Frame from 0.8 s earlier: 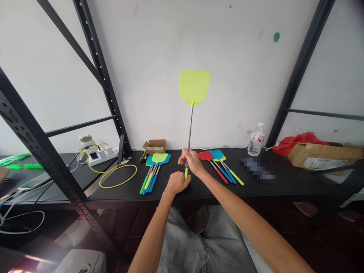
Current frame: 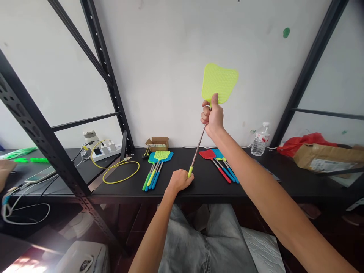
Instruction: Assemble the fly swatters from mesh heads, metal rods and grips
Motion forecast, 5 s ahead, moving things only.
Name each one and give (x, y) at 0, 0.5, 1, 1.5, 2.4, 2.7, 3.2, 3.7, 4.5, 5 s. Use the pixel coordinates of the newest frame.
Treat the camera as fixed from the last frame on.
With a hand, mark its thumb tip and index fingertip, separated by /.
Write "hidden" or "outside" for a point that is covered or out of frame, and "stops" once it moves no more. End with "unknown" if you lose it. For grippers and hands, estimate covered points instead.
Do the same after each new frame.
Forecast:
yellow-green fly swatter: (206, 123) (195, 142) (191, 149) (189, 150) (213, 157) (210, 160) (220, 161) stops
blue fly swatter: (159, 169) (159, 169) (159, 169) (159, 169) (159, 169) (159, 169) (167, 168) (182, 169) (192, 166) (194, 167)
left hand: (192, 174)/(186, 181) (192, 174)/(187, 182) (193, 174)/(187, 181) (191, 174)/(188, 178) (195, 174)/(188, 182) (189, 170)/(186, 177) (176, 170)/(173, 167) (183, 168)/(180, 167) (191, 168)/(192, 165) (194, 169)/(195, 165)
right hand: (218, 89)/(206, 106) (202, 129)/(191, 140) (198, 138)/(188, 148) (187, 159)/(185, 168) (216, 165)/(217, 165) (217, 168)/(216, 168) (214, 170)/(211, 169) (213, 170)/(210, 171) (195, 162)/(193, 166) (197, 164)/(195, 168)

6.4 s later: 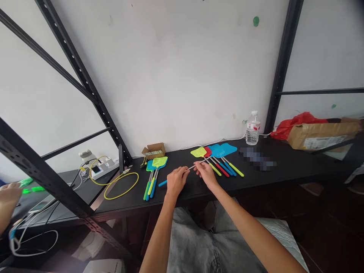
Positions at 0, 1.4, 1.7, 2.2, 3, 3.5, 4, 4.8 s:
blue fly swatter: (199, 163) (216, 159) (216, 160) (222, 159) (229, 159) (237, 159) (239, 161) (236, 160)
left hand: (188, 170)/(188, 170) (189, 172)/(190, 169) (190, 171)/(190, 170) (184, 169)/(185, 168) (187, 171)/(188, 167) (179, 168)/(182, 166) (179, 168)/(182, 166) (183, 170)/(185, 169)
right hand: (199, 161)/(195, 163) (199, 163)/(196, 165) (196, 165)/(193, 168) (208, 159)/(204, 163) (198, 164)/(194, 167) (209, 160)/(204, 163) (220, 159)/(211, 163) (220, 158)/(213, 164)

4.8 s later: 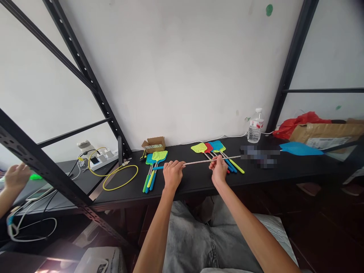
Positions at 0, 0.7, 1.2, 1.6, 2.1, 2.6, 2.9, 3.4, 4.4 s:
blue fly swatter: (238, 156) (232, 153) (229, 150) (226, 152) (227, 152) (223, 153) (223, 153) (222, 153) (213, 157)
left hand: (183, 164)/(185, 163) (186, 165)/(187, 163) (190, 167)/(190, 165) stops
right hand: (221, 154)/(214, 160) (211, 155)/(205, 159) (194, 162)/(187, 162) (201, 158)/(196, 157) (210, 156)/(207, 158) (200, 159)/(199, 161) (196, 161)/(195, 163) (210, 155)/(207, 155) (196, 162)/(194, 166)

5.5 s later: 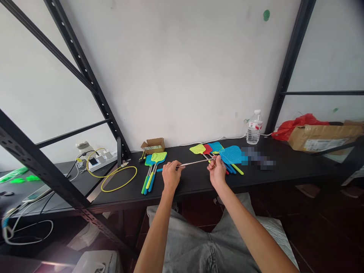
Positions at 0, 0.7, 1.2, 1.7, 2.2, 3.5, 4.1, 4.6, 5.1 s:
blue fly swatter: (205, 160) (195, 163) (193, 163) (192, 163) (199, 159) (203, 158) stops
blue fly swatter: (155, 170) (155, 170) (155, 170) (155, 170) (155, 170) (155, 170) (159, 169) (175, 163) (191, 167)
left hand: (184, 166)/(181, 167) (189, 167)/(186, 167) (188, 167)/(185, 168) (188, 167)/(185, 167) (188, 167)/(187, 165) (179, 167)/(181, 166) (172, 169)/(170, 169) (175, 165)/(178, 160) (191, 169)/(191, 166)
right hand: (219, 155)/(214, 159) (198, 161)/(193, 163) (204, 158)/(203, 165) (201, 160)/(197, 164) (208, 156)/(206, 158) (194, 171)/(195, 167) (193, 171)/(194, 167) (193, 170)/(192, 166) (193, 167)/(192, 165)

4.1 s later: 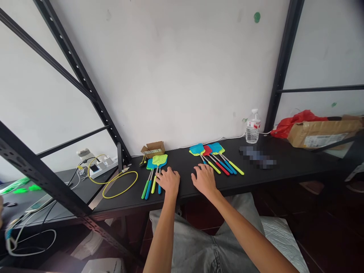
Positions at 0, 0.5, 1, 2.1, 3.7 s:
blue fly swatter: (160, 172) (175, 166) (191, 169) (201, 163) (220, 155)
left hand: (173, 172)/(171, 171) (175, 168)/(178, 162) (191, 171)/(192, 168) (183, 166)/(186, 166) (191, 170)/(190, 170)
right hand: (194, 173)/(195, 168) (193, 172)/(192, 168) (193, 169)/(192, 167) (212, 158)/(211, 160) (235, 143)/(232, 149)

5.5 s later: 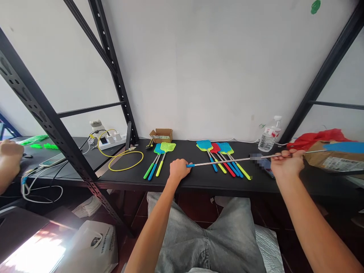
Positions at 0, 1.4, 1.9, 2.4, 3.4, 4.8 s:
blue fly swatter: (273, 156) (220, 155) (217, 149) (206, 153) (202, 152) (203, 155)
left hand: (192, 163)/(186, 171) (191, 161)/(186, 168) (191, 159)/(186, 168) (191, 159)/(186, 169) (188, 161)/(187, 167) (179, 161)/(176, 159)
right hand: (301, 150)/(288, 152) (208, 155)/(202, 159) (234, 141)/(228, 142) (222, 145)/(220, 146) (191, 159)/(187, 156) (201, 166)/(198, 167)

